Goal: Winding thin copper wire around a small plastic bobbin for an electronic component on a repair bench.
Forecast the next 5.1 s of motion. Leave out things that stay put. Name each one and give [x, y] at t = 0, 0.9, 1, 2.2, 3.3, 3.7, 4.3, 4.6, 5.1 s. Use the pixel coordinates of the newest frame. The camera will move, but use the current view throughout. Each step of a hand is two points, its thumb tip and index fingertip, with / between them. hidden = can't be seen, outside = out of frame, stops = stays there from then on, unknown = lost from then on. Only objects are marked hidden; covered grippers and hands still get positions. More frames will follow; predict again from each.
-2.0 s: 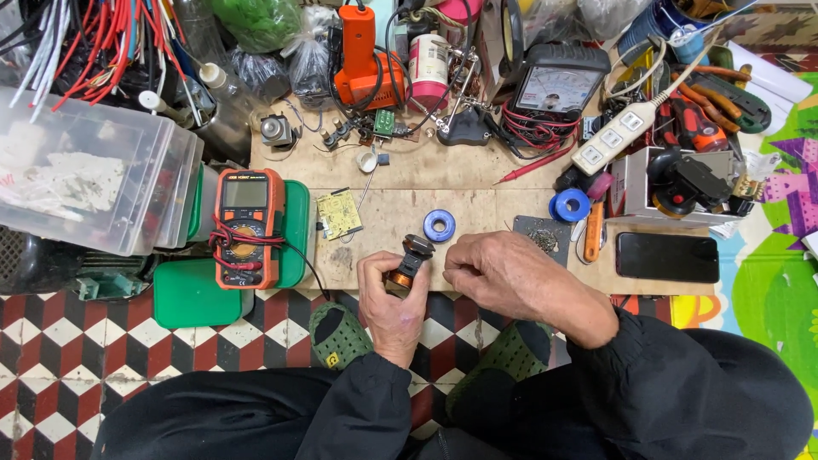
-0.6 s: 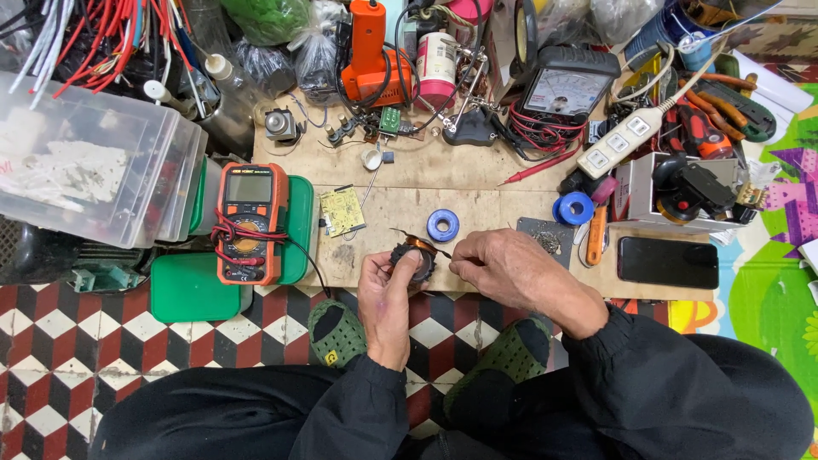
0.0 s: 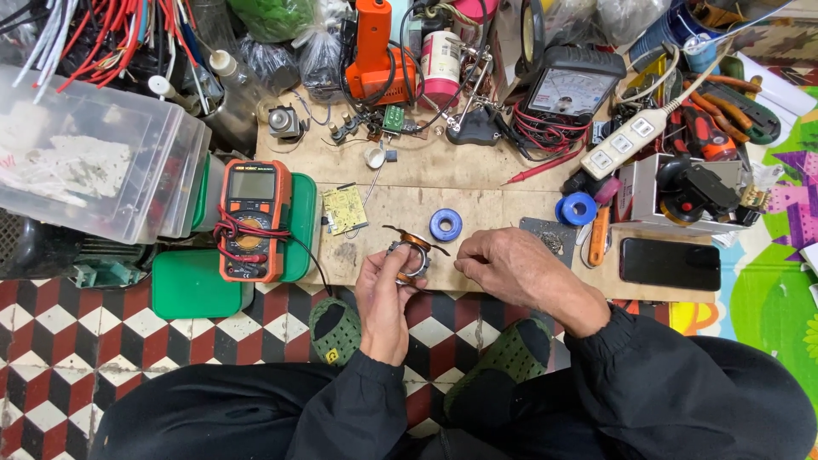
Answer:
black bobbin with copper coils: [409, 258] [450, 281] [449, 280] [426, 262] [406, 270] [403, 268] [400, 267] [402, 267] [400, 253]
small blue wire spool: [445, 225] [445, 225] [445, 225] [457, 246] [453, 279] stops
left hand: [406, 245]/[399, 253] [459, 289]/[444, 276] [461, 296]/[446, 279] [434, 274]/[427, 270] [433, 293]/[401, 264] [399, 271]/[369, 272] [402, 271]/[387, 266] [406, 271]/[395, 263] [401, 246]/[390, 242]
right hand: [462, 259]/[477, 276] [457, 245]/[447, 251] [457, 244]/[446, 249] [457, 253]/[460, 270] [442, 282]/[430, 279] [440, 285]/[428, 284] [443, 285]/[429, 277] [449, 278]/[435, 273] [455, 262]/[440, 252]

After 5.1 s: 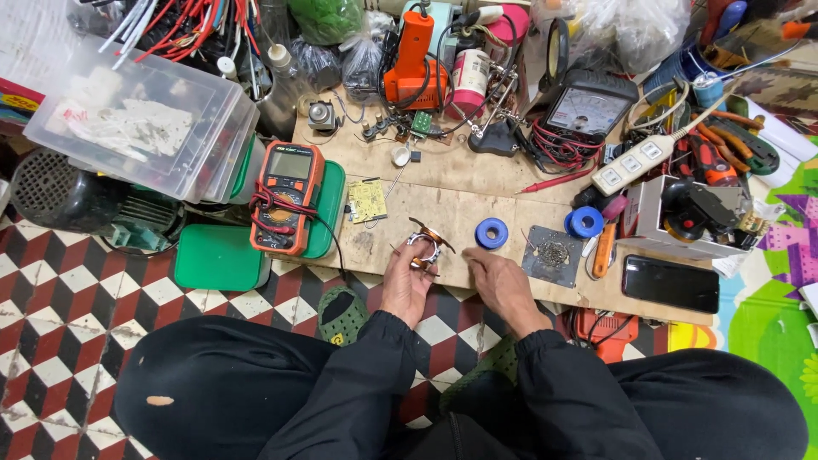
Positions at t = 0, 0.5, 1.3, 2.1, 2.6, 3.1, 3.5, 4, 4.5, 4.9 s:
black bobbin with copper coils: [423, 249] [416, 253] [414, 251] [428, 259] [439, 277] [444, 281] [447, 280] [413, 252] [417, 247] [410, 241]
left hand: [426, 242]/[414, 240] [420, 235]/[407, 233] [415, 230]/[404, 230] [419, 234]/[420, 241] [441, 255]/[438, 263] [453, 259]/[447, 266] [449, 261]/[451, 259] [406, 233]/[410, 233] [408, 231]/[408, 228] [401, 227]/[397, 224]
right hand: [474, 263]/[460, 254] [475, 273]/[459, 259] [454, 264]/[448, 271] [454, 269]/[444, 272] [460, 251]/[453, 251] [461, 239]/[453, 239] [462, 238]/[456, 238] [474, 254]/[468, 258] [448, 280]/[443, 220] [447, 267]/[432, 274]

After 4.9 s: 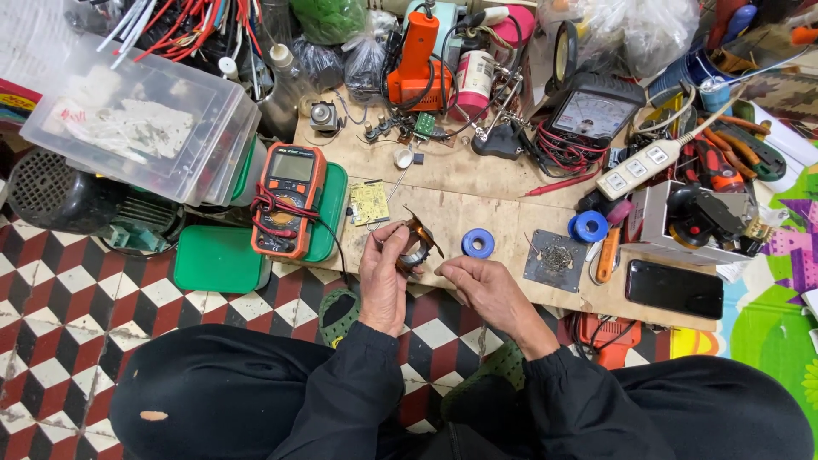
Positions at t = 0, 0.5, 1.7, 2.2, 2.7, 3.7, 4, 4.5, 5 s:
black bobbin with copper coils: [413, 244] [442, 286] [400, 247] [405, 248] [404, 243] [396, 244] stops
left hand: [404, 230]/[400, 227] [454, 268]/[445, 264] [386, 224]/[388, 222] [392, 228]/[391, 225] [388, 226]/[389, 223] [387, 250]/[387, 212] [391, 254]/[388, 219] [397, 257]/[391, 222] [417, 262]/[396, 234]
right hand: [450, 271]/[434, 277] [471, 231]/[459, 231] [473, 290]/[477, 304] [498, 227]/[500, 214] [470, 238]/[470, 207] [437, 267]/[428, 247] [439, 268]/[431, 243] [444, 269]/[436, 247] [440, 269]/[432, 250]

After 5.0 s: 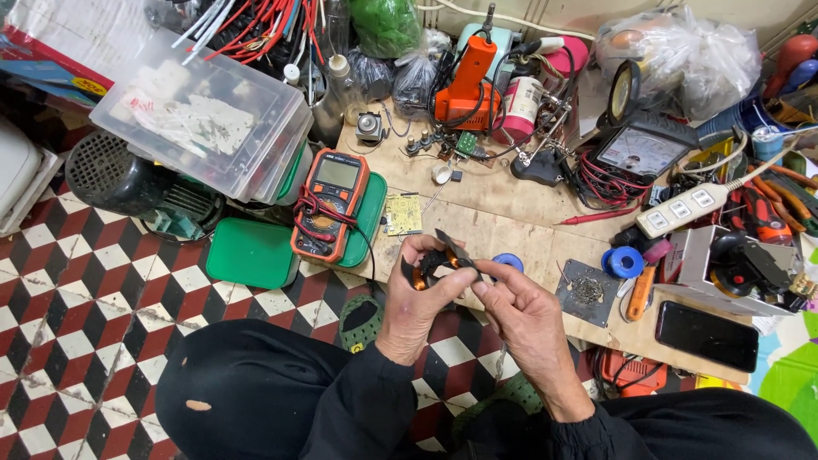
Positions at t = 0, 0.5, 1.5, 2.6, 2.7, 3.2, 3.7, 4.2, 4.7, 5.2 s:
black bobbin with copper coils: [438, 263] [449, 268] [460, 273] [451, 285] [451, 286] [440, 272] stops
left hand: [463, 279]/[444, 250] [440, 275]/[447, 243] [464, 280]/[457, 250] [456, 275]/[452, 262] [457, 274]/[455, 263] [452, 280]/[438, 250] stops
right hand: [481, 289]/[474, 269] [485, 289]/[479, 272] [498, 289]/[492, 268] [482, 292]/[473, 284] [482, 293]/[474, 283] [493, 297]/[487, 293] [492, 306]/[484, 309] [497, 301]/[488, 307] [495, 301]/[490, 303] [497, 298]/[495, 301]

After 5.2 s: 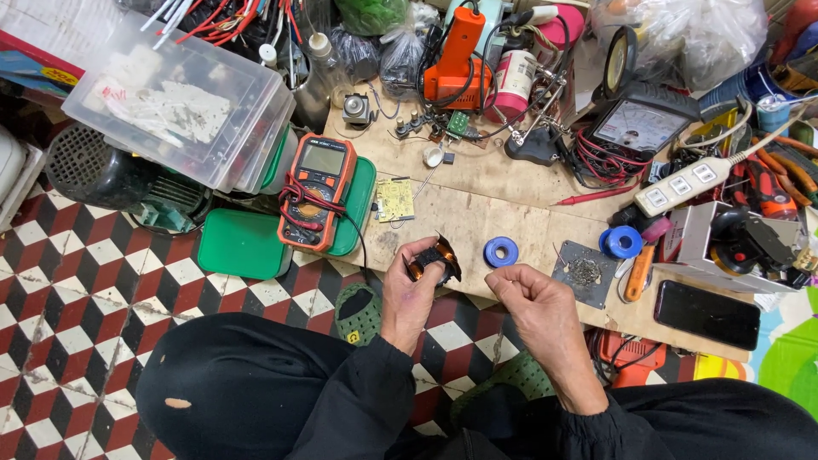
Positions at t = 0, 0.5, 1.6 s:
black bobbin with copper coils: [433, 262] [438, 266] [451, 271]
left hand: [440, 268]/[436, 239] [442, 262]/[439, 242] [449, 261]/[465, 247]
right hand: [491, 282]/[488, 285] [486, 286]/[482, 292] [473, 231]/[477, 236]

